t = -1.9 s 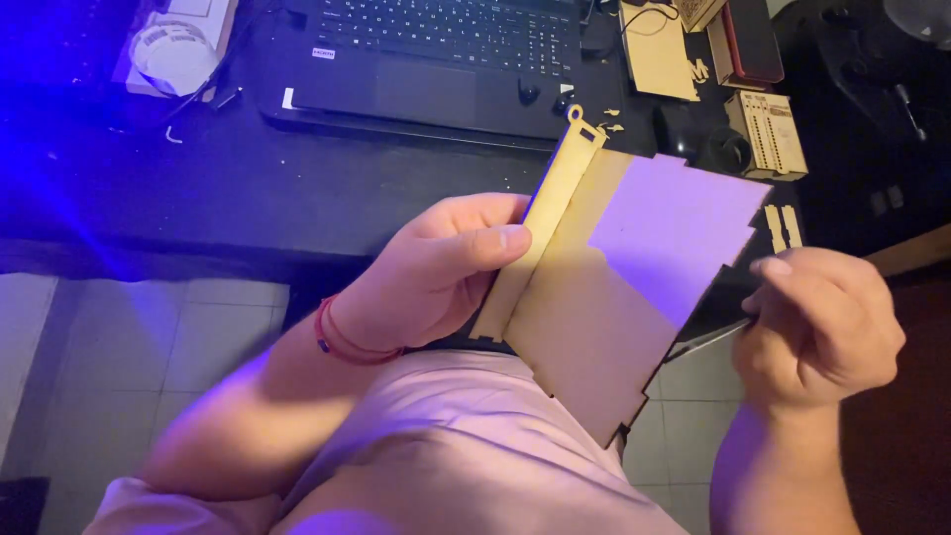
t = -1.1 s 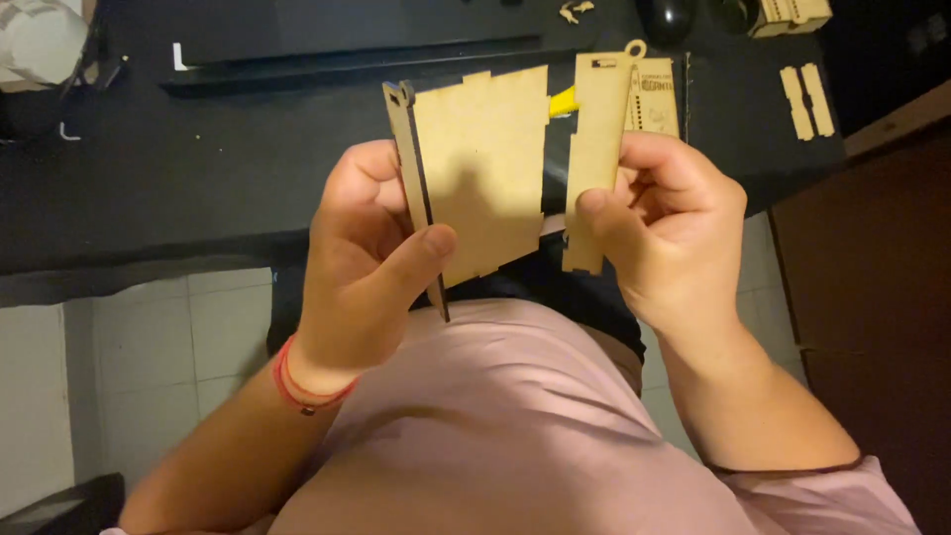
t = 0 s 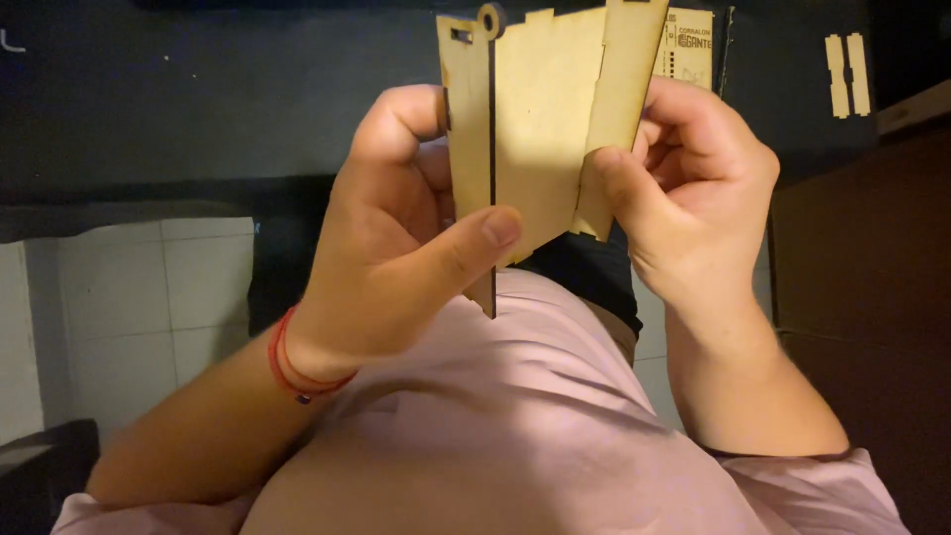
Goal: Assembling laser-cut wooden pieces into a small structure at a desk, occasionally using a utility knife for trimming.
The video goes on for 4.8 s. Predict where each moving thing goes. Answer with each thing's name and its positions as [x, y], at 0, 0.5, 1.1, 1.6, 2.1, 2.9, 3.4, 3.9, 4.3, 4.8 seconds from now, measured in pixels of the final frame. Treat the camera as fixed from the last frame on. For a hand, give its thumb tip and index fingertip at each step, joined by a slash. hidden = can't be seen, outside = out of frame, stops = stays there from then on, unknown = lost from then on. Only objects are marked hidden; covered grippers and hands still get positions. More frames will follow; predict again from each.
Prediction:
large plain tabbed wooden panel: [541, 134] [521, 150] [457, 114] [399, 87] [400, 88] [399, 92] stops
narrow wooden side strip with ring: [473, 156] [466, 168] [428, 104] [377, 72] [342, 71] [339, 87] [346, 87] [348, 84] [350, 77] [353, 84]
narrow wooden side strip with ring: [621, 111] [592, 137] [507, 78] [439, 50] [456, 76] stops
left hand: [507, 220]/[483, 126] [497, 215]/[473, 126] [435, 118]/[391, 50] [410, 94]/[349, 56] [328, 83]/[316, 44] [316, 96]/[318, 49] [332, 99]/[343, 21] [335, 103]/[338, 17] [342, 104]/[345, 16] [352, 89]/outside
right hand: [602, 142]/[612, 96] [584, 171]/[592, 140] [499, 119]/[480, 92] [457, 75]/[460, 67] [474, 79]/[478, 98] [468, 85]/[487, 102] [465, 88]/[485, 103] stops

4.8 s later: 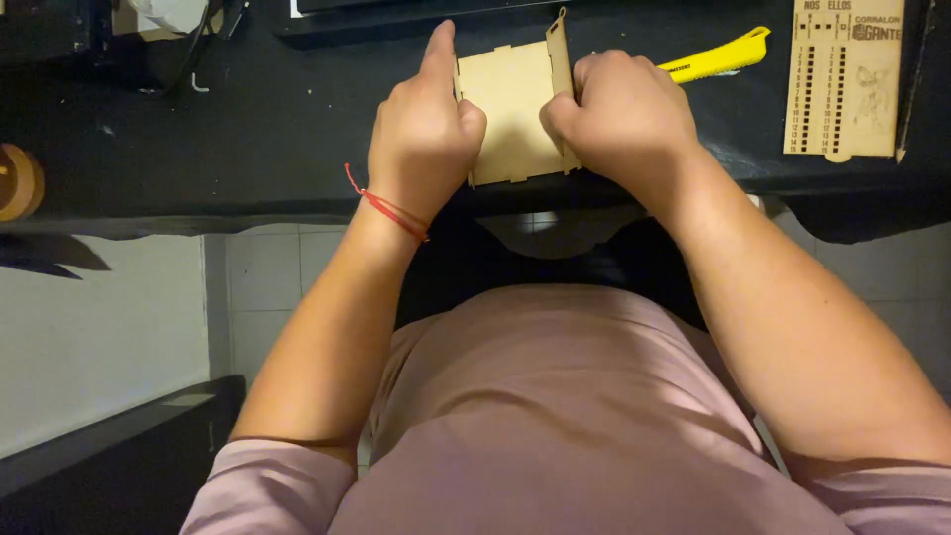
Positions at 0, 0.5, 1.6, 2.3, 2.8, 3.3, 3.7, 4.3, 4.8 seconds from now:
large plain tabbed wooden panel: [511, 113] [509, 112] [496, 114] [503, 115] [508, 113] [507, 112] [502, 116] [526, 142] [546, 143]
narrow wooden side strip with ring: [461, 107] [462, 110] [453, 115] [454, 106] [457, 108] [458, 96] [459, 104] [493, 164] [508, 177]
narrow wooden side strip with ring: [562, 92] [562, 93] [533, 103] [552, 92] [559, 87] [554, 86] [537, 105] [550, 111] [581, 102]
left hand: [459, 112]/[443, 26] [450, 116]/[443, 28] [441, 104]/[421, 55] [461, 101]/[434, 136] [458, 107]/[440, 136] [465, 109]/[454, 121] [469, 111]/[456, 104] [461, 156]/[504, 107] [495, 154]/[487, 168]
right hand: [570, 109]/[593, 125] [566, 102]/[594, 123] [540, 98]/[569, 141] [562, 105]/[587, 131] [562, 92]/[588, 113] [561, 99]/[574, 111] [544, 120]/[574, 135] [578, 142]/[601, 146] [611, 121]/[629, 142]

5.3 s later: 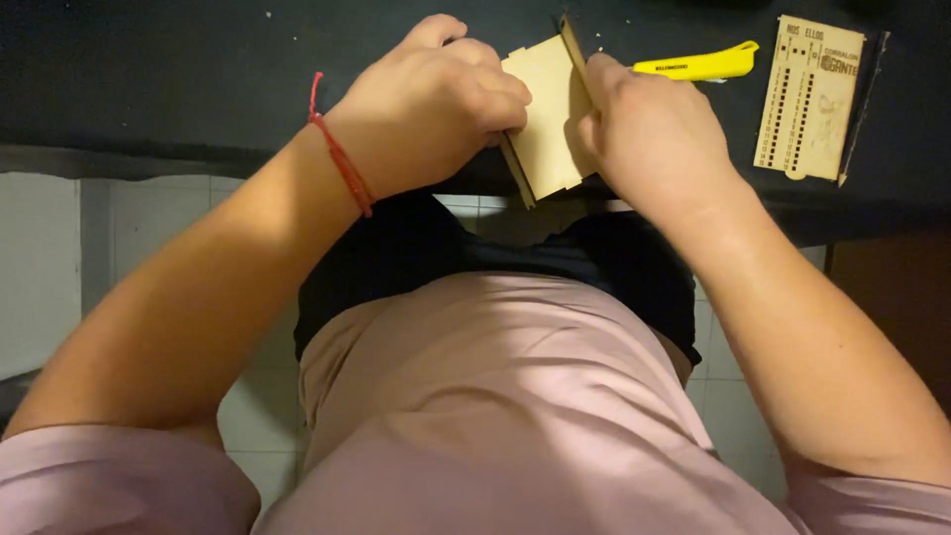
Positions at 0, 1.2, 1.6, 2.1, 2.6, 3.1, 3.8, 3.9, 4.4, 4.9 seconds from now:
large plain tabbed wooden panel: [547, 119] [579, 151] [584, 149] [581, 163] [580, 165] [595, 186] [596, 238] [583, 254] [556, 293] [538, 295]
narrow wooden side strip with ring: [510, 156] [545, 181] [556, 193] [564, 213] [564, 214] [587, 218] [596, 274] [575, 292] [570, 344] [557, 347]
narrow wooden side strip with ring: [582, 77] [604, 112] [600, 97] [595, 102] [592, 109] [611, 134] [580, 198] [571, 212] [561, 248] [543, 243]
left hand: [492, 110]/[479, 140] [576, 123]/[602, 104] [580, 99]/[574, 106] [577, 107]/[563, 108] [566, 110]/[557, 107] [587, 140]/[572, 146] [577, 229]/[569, 220] [566, 244]/[567, 233] [529, 262]/[532, 267] [517, 254]/[504, 265]
right hand: [606, 120]/[616, 111] [598, 224]/[563, 211] [604, 195]/[585, 192] [613, 208]/[598, 189] [611, 205]/[596, 189] [635, 197]/[615, 176] [598, 265]/[599, 269] [590, 282]/[591, 278] [598, 345]/[616, 295] [587, 346]/[599, 317]

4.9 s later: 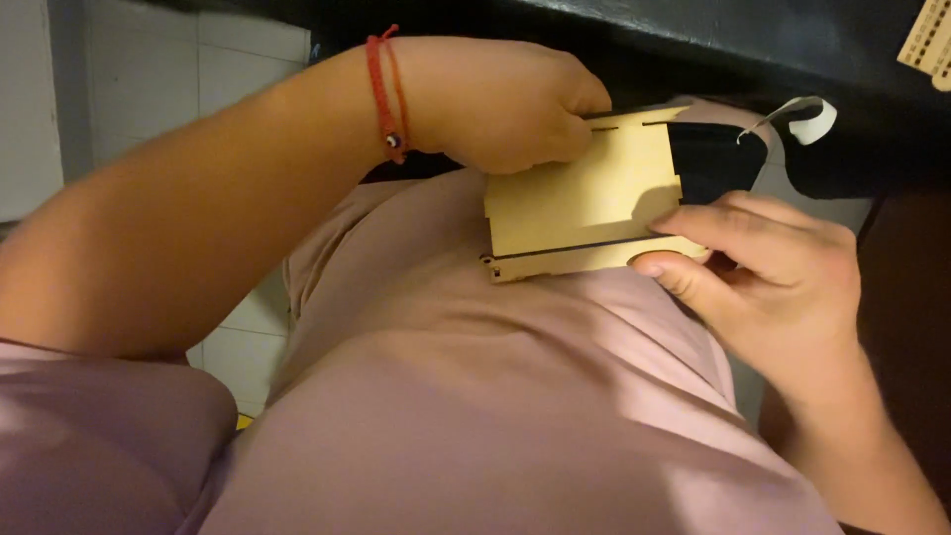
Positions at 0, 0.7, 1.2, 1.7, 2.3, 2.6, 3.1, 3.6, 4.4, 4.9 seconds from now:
large plain tabbed wooden panel: [582, 190] [579, 187] [567, 189] [573, 201] [638, 312] [641, 327] [636, 290] outside outside outside
narrow wooden side strip with ring: [594, 259] [592, 251] [587, 247] [571, 267] [578, 330] [581, 325] [586, 316] outside outside outside
narrow wooden side strip with ring: [602, 120] [600, 125] [584, 131] [587, 124] [615, 279] [592, 291] [584, 245] outside outside outside
left hand: [565, 131]/[543, 147] [537, 130]/[529, 131] [551, 148]/[526, 153] [571, 144]/[538, 158] [649, 339]/[585, 264] [641, 342]/[558, 292] [632, 293]/[573, 242] outside outside outside
right hand: [634, 261]/[657, 227] [635, 261]/[671, 217] [629, 254]/[669, 218] [646, 263]/[662, 230] [633, 330]/[616, 330] [623, 328]/[608, 328] [642, 321]/[621, 317] outside [513, 109]/outside [499, 86]/outside

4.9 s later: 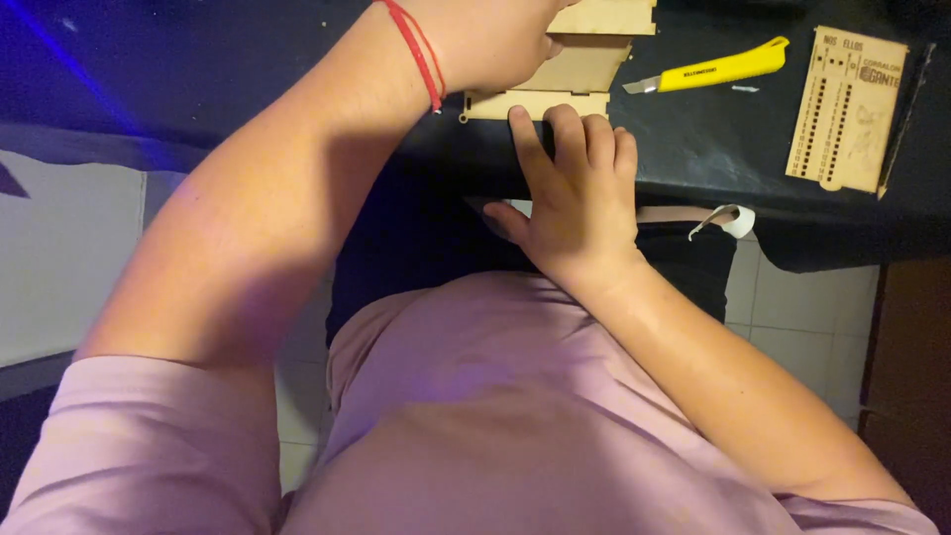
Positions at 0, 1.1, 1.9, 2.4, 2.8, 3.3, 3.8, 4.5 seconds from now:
large plain tabbed wooden panel: [562, 65] [563, 72] [568, 83] [576, 82] [575, 81] [601, 86] [566, 77] [548, 79]
narrow wooden side strip with ring: [535, 106] [537, 106] [544, 109] [551, 106] [560, 105] [587, 111] [558, 91] [542, 84]
narrow wooden side strip with ring: [580, 15] [578, 27] [569, 47] [574, 50] [582, 51] [600, 52] [571, 50] [558, 58]
left hand: [551, 45]/[552, 27] [544, 54]/[560, 40] [548, 70]/[540, 56] [563, 88]/[537, 59] [566, 87]/[534, 61] [606, 99]/[549, 43] [527, 89]/[529, 8] [514, 82]/[505, 28]
right hand: [493, 214]/[520, 114] [514, 207]/[520, 112] [520, 208]/[525, 116] [572, 149]/[603, 119] [616, 78]/[644, 18] [608, 70]/[633, 17] [627, 69]/[640, 29] [626, 78]/[642, 33]

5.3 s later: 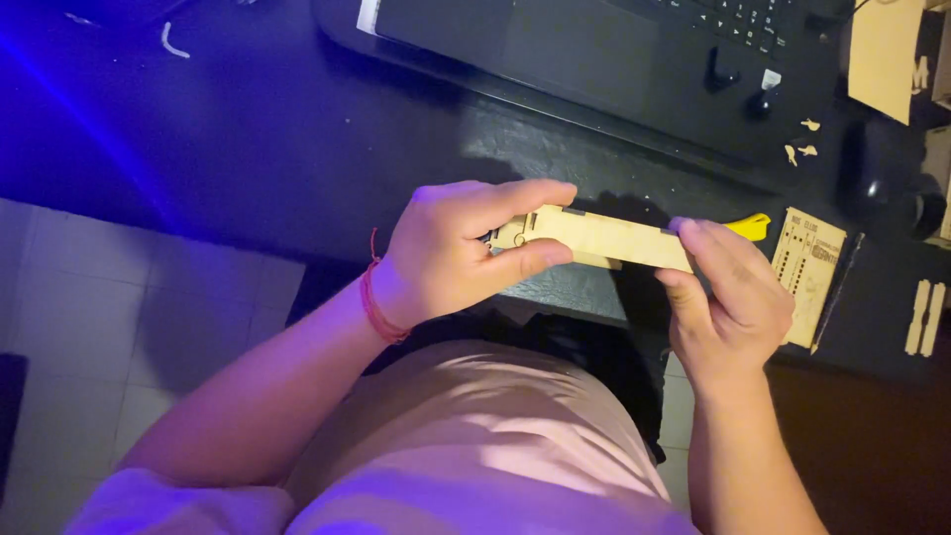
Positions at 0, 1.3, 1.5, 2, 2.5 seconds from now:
large plain tabbed wooden panel: hidden [673, 275] [666, 267] [582, 229] [565, 234]
narrow wooden side strip with ring: [588, 260] [672, 282] [659, 280] [567, 280] [549, 283]
narrow wooden side strip with ring: [612, 238] [669, 254] [666, 244] [604, 176] [579, 180]
left hand: [564, 252]/[567, 198] [653, 267]/[684, 230] [653, 255]/[679, 215] [618, 191]/[583, 191] [594, 191]/[561, 188]
right hand: [668, 269]/[681, 229] [789, 348]/[795, 316] [760, 373]/[757, 357] [615, 278]/[619, 288] [606, 284]/[604, 288]

